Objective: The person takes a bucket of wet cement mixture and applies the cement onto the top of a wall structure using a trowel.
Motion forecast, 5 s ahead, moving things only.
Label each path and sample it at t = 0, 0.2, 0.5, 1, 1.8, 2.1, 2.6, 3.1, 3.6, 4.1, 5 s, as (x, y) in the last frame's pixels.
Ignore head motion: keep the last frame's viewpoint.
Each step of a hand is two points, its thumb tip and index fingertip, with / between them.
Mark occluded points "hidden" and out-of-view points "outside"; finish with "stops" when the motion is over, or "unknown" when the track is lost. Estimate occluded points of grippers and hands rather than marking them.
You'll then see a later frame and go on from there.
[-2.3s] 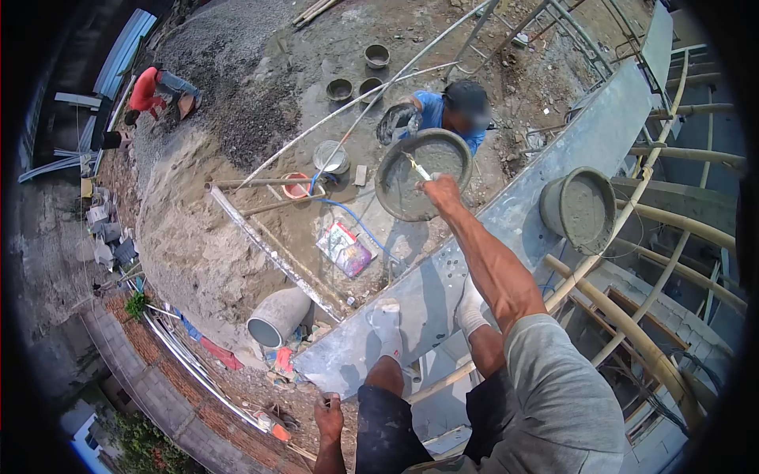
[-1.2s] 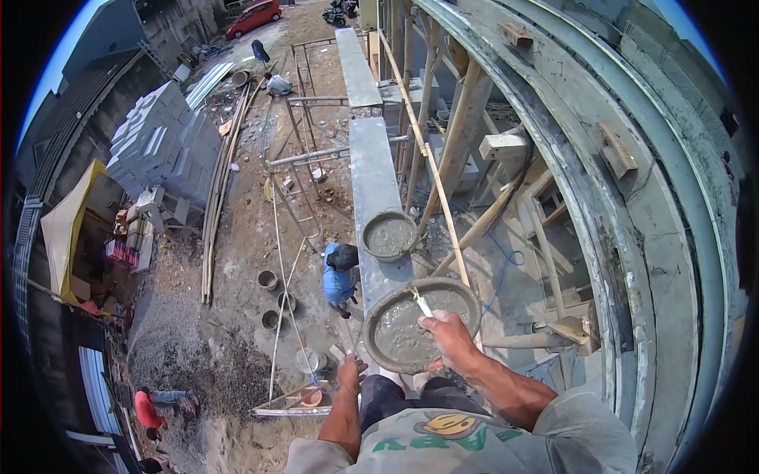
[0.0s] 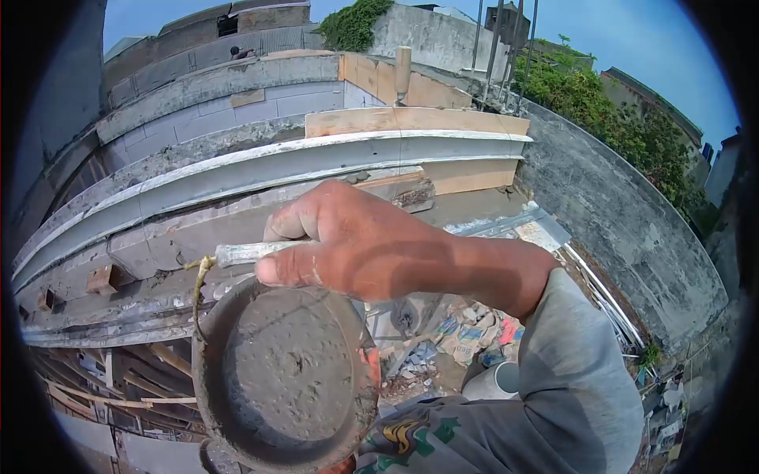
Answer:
orange bucket of wet cement: (287, 370) (345, 351) (402, 338) (411, 321) (516, 245) (563, 195) (554, 87) (486, 85) (478, 161) (485, 200) (487, 182)
right hand: (260, 271)/(279, 269) (323, 228)/(333, 231) (437, 318)/(433, 262) (469, 372)/(490, 345) (562, 325)/(576, 290) (619, 203)/(634, 192) outside outside (481, 83)/(494, 75) (526, 47)/(545, 58) (525, 69)/(544, 82)

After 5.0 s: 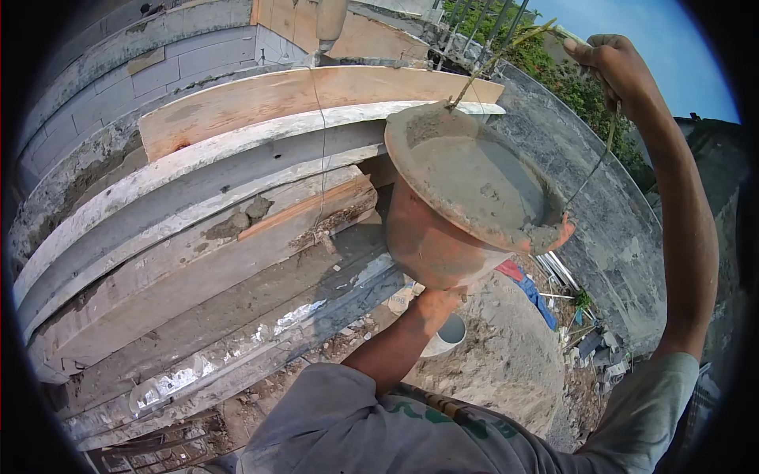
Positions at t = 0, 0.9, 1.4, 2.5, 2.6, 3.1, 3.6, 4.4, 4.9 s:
orange bucket of wet cement: (468, 199) (499, 199) (484, 233) (458, 205) (459, 201) (464, 200) (449, 202) (449, 204) (449, 211)
left hand: (467, 230)/(499, 239) (430, 198)/(388, 183) (398, 169)/(396, 162) (405, 140)/(372, 149) (396, 135)/(364, 144) (397, 131)/(349, 73) (388, 138)/(330, 105) (354, 111)/(349, 63) (356, 108)/(355, 64)
right hand: (565, 39)/(584, 66) (540, 42)/(542, 55) (397, 173)/(411, 159) (526, 167)/(524, 175) (529, 163)/(525, 171) (527, 162)/(522, 169) (528, 162)/(523, 170) stops

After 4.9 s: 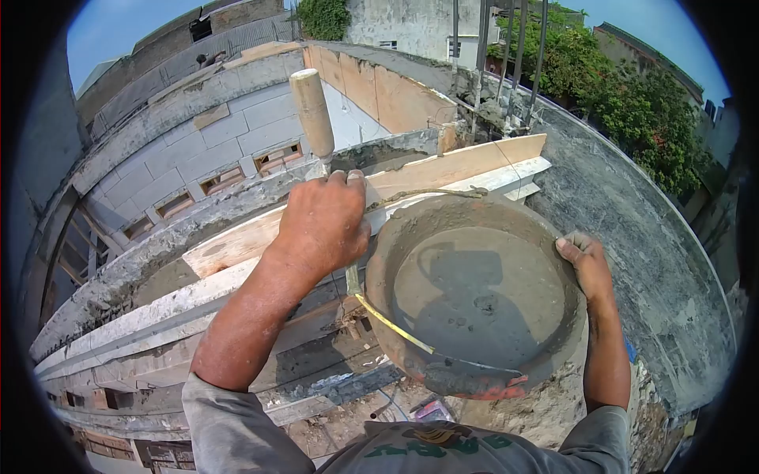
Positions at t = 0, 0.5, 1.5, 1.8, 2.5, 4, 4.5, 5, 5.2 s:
trowel with wooden handle: (325, 159) (325, 159) (618, 244) (566, 287) (552, 308) (592, 229) (524, 306) (548, 298) (565, 256)
right hand: (559, 241)/(560, 253) (495, 143)/(493, 96) (659, 245)/(656, 236) (594, 302)/(592, 288) (583, 328)/(575, 309) (622, 232)/(616, 223) (554, 312)/(545, 299) (575, 322)/(575, 302) (586, 285)/(585, 261)

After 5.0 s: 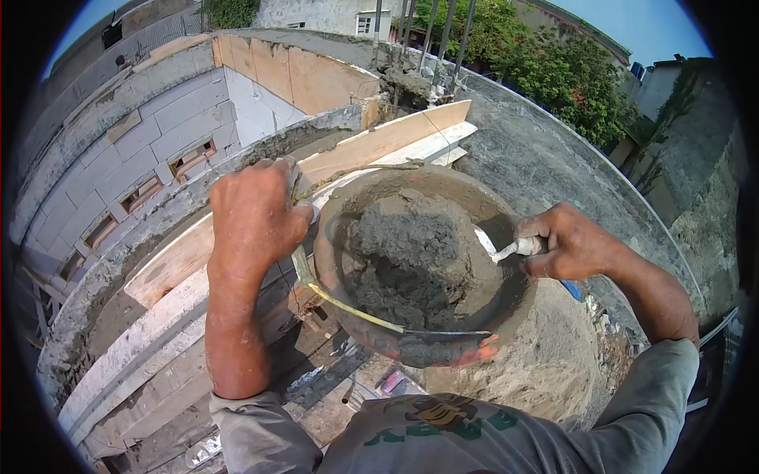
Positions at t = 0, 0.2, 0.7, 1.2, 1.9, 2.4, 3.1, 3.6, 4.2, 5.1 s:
trowel with wooden handle: (500, 254) (514, 213) (439, 87) (459, 51) (414, 70) (407, 56) (399, 50) (523, 28) (497, 229) (487, 270)
left hand: (292, 209)/(284, 180) (296, 209)/(284, 181) (293, 212)/(285, 171) (303, 216)/(285, 166) (302, 214)/(284, 162) (306, 218)/(285, 166) (309, 218)/(284, 167) (294, 216)/(284, 166) (292, 211)/(282, 175) (291, 209)/(281, 180)
right hand: (534, 272)/(528, 254) (541, 237)/(535, 216) (444, 85)/(445, 97) (477, 59)/(476, 49) (438, 68)/(436, 52) (401, 12)/(410, 8) (409, 1)/outside outside (522, 230)/(523, 213) (531, 280)/(526, 262)

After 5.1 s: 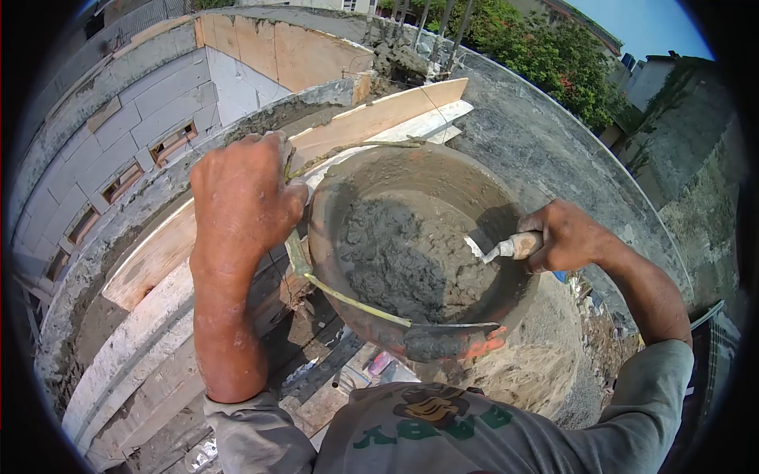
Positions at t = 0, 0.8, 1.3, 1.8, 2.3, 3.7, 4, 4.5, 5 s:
trowel with wooden handle: (490, 254) (483, 91) (463, 36) (441, 19) (421, 36) (419, 48) (413, 43) (414, 53) (426, 49)
left hand: (283, 191)/(271, 158) (293, 193)/(271, 161) (295, 191)/(273, 142) (295, 194)/(274, 142) (294, 196)/(273, 140) (302, 195)/(273, 144) stops
right hand: (536, 265)/(530, 246) (507, 114)/(503, 118) (483, 43)/(486, 64) (469, 20)/(462, 12) (450, 43)/(450, 40) (452, 42)/(449, 40) (434, 44)/(433, 41) (440, 52)/(435, 47) (458, 47)/(453, 44)

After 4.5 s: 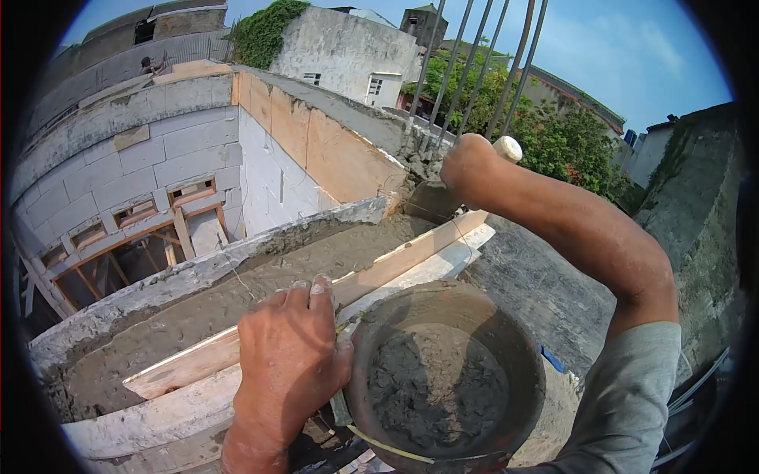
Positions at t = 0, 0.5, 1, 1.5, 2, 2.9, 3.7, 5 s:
trowel with wooden handle: (452, 185) (464, 182) (529, 196) (483, 364) (490, 377) (498, 215) (456, 183) (464, 168)
left hand: (342, 344)/(321, 287) (341, 343)/(317, 285) (334, 339)/(320, 287) (329, 332)/(316, 298) (335, 332)/(318, 299) (337, 337)/(317, 297) stops
right hand: (477, 187)/(472, 180) (495, 184)/(490, 178) (573, 226)/(565, 213) (513, 372)/(505, 358) (520, 385)/(511, 370) (511, 215)/(513, 228) (466, 183)/(469, 178) (478, 168)/(481, 166)

